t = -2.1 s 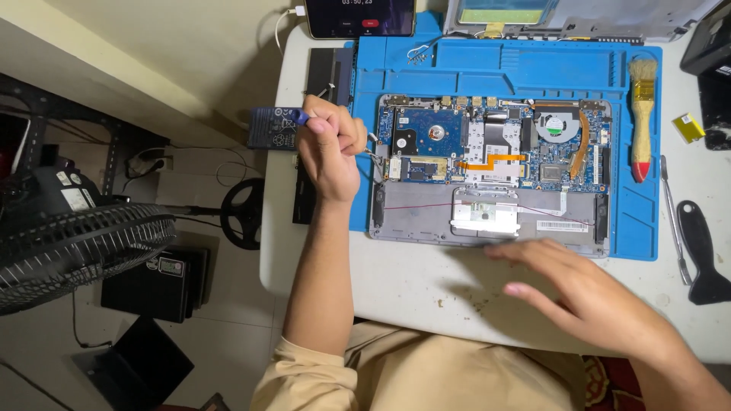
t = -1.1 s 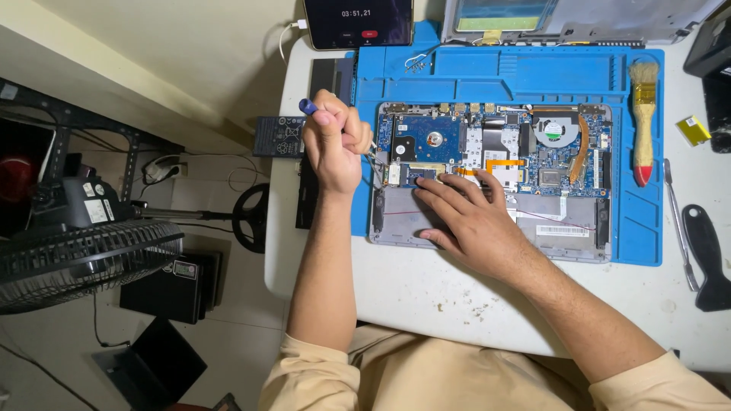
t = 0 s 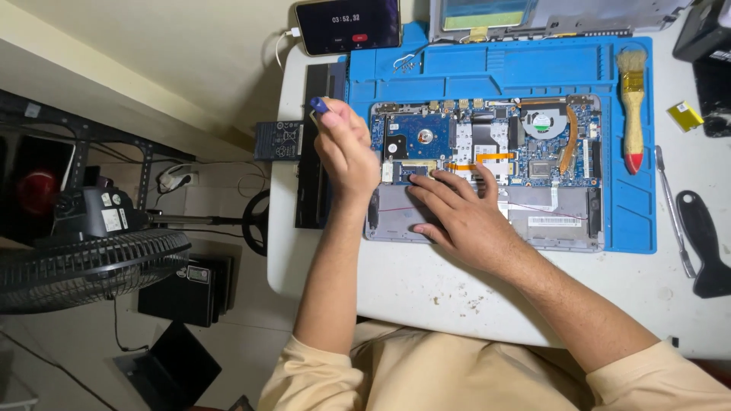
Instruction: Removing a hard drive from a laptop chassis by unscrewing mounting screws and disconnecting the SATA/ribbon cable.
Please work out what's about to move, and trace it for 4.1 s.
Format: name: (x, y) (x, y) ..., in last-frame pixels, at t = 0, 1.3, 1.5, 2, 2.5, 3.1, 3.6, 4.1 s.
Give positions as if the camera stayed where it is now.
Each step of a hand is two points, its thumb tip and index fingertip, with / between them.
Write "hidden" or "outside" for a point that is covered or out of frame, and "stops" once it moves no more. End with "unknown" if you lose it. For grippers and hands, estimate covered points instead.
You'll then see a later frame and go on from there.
precision screwdriver with blue cap: (345, 135) (367, 129) (366, 131) (361, 133) (365, 132) (373, 128) (373, 135) (368, 133)
left hand: (325, 118)/(353, 132) (379, 120)/(350, 86) (386, 115)/(351, 81) (371, 121)/(343, 87) (367, 129)/(348, 85) (377, 129)/(365, 86) (375, 139)/(367, 97) (369, 133)/(354, 89)

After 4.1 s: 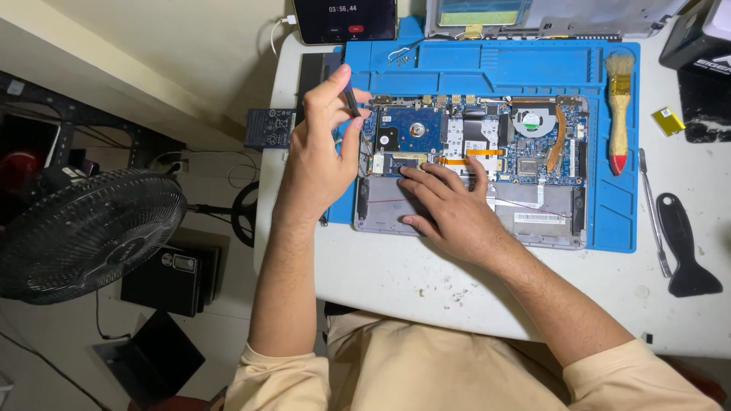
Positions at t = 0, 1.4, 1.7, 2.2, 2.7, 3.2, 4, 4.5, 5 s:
precision screwdriver with blue cap: (358, 118) (379, 119) (390, 124) (388, 136) (406, 141) (408, 144) (331, 125) (334, 126) (337, 125)
left hand: (359, 119)/(345, 72) (359, 100)/(295, 90) (378, 109)/(316, 95) (381, 115)/(317, 106) (427, 136)/(357, 110) (432, 140)/(361, 112) (306, 112)/(259, 126) stops
right hand: (403, 219)/(402, 181) (455, 163)/(472, 139) (468, 152)/(475, 138) (471, 149)/(471, 149) (448, 162)/(448, 160) (445, 165)/(446, 160) (380, 176)/(375, 153) (375, 169)/(374, 152) (372, 170)/(375, 152)

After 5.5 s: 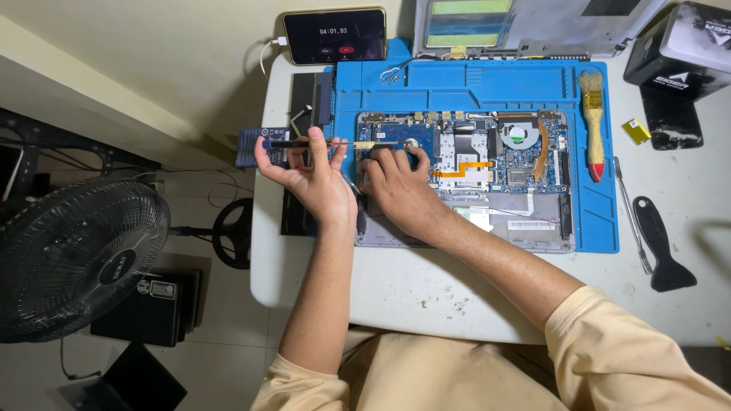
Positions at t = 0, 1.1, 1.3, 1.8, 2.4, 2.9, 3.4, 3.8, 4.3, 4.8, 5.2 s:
precision screwdriver with blue cap: (339, 144) (326, 142) (325, 142) (324, 143) (326, 145) (327, 144) (317, 141) (330, 138) (343, 140) (351, 145) (350, 149)
small wireless card with white label: (365, 176) (382, 101) stops
left hand: (313, 130)/(261, 143) (292, 130)/(252, 143) (291, 130)/(252, 144) (292, 130)/(254, 144) (292, 134)/(259, 140) (293, 133)/(260, 139) (282, 136)/(249, 144) (305, 132)/(259, 135) (322, 133)/(263, 123) (329, 131)/(267, 124) (330, 129)/(269, 125)
right hand: (367, 184)/(370, 169) (381, 107)/(385, 91) (390, 104)/(394, 92) (377, 106)/(387, 89) (372, 103)/(389, 91) (373, 103)/(384, 101) (410, 94)/(413, 93) (529, 131)/(534, 130) (508, 175)/(514, 166) (491, 181)/(495, 171) (494, 180)/(497, 168)

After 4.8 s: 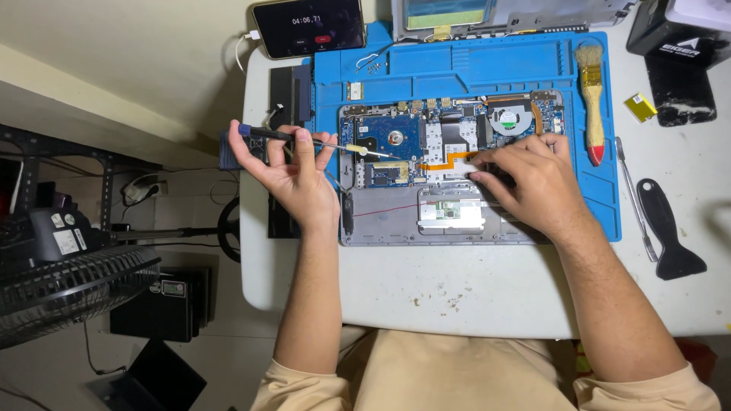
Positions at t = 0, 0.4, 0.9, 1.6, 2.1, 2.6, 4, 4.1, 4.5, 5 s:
left hand: (298, 131)/(233, 128) (299, 129)/(235, 130) (301, 134)/(241, 127) (298, 137)/(245, 129) (295, 137)/(241, 133) (292, 137)/(237, 133) (299, 138)/(244, 133) (299, 137)/(245, 133) stops
right hand: (477, 172)/(481, 161) (480, 171)/(483, 158) (485, 169)/(489, 157) (509, 175)/(514, 167) (494, 173)/(498, 168) (487, 172)/(491, 168) (501, 159)/(508, 149) (502, 165)/(508, 155) (503, 180)/(512, 151) (538, 193)/(543, 145)

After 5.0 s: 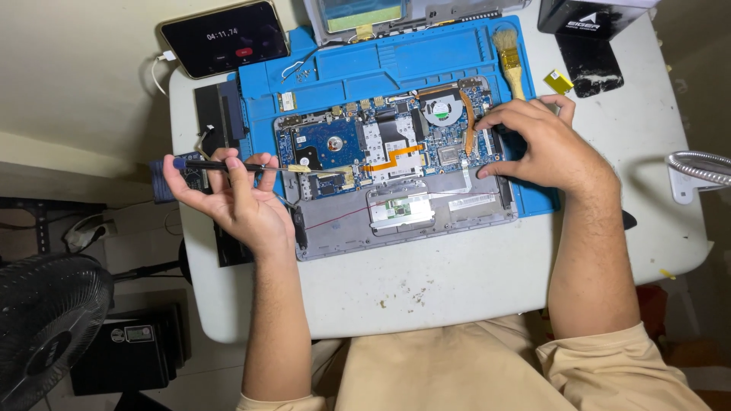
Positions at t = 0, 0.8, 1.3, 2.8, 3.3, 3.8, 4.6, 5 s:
right hand: (480, 179)/(477, 133) (467, 183)/(467, 163) (471, 186)/(469, 174) (464, 163)/(466, 161) (465, 162)/(474, 160) (464, 157)/(481, 163) (466, 177)/(470, 160) (470, 169)/(471, 171)

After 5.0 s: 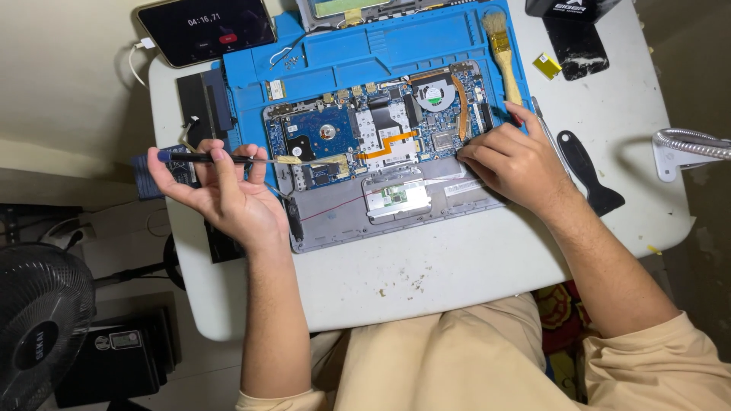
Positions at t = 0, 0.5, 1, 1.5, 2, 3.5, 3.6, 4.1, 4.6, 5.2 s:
left hand: (216, 151)/(155, 155) (219, 149)/(158, 154) (227, 153)/(165, 153) (228, 156)/(165, 154) (226, 158)/(162, 155) (228, 153)/(167, 152) stops
right hand: (463, 154)/(464, 156) (465, 155)/(467, 153) (507, 169)/(518, 152) (490, 160)/(508, 141) (491, 128)/(493, 123) (491, 110)/(495, 82) (495, 108)/(495, 81) (498, 110)/(494, 83) (496, 108)/(493, 91) (492, 100)/(501, 88)

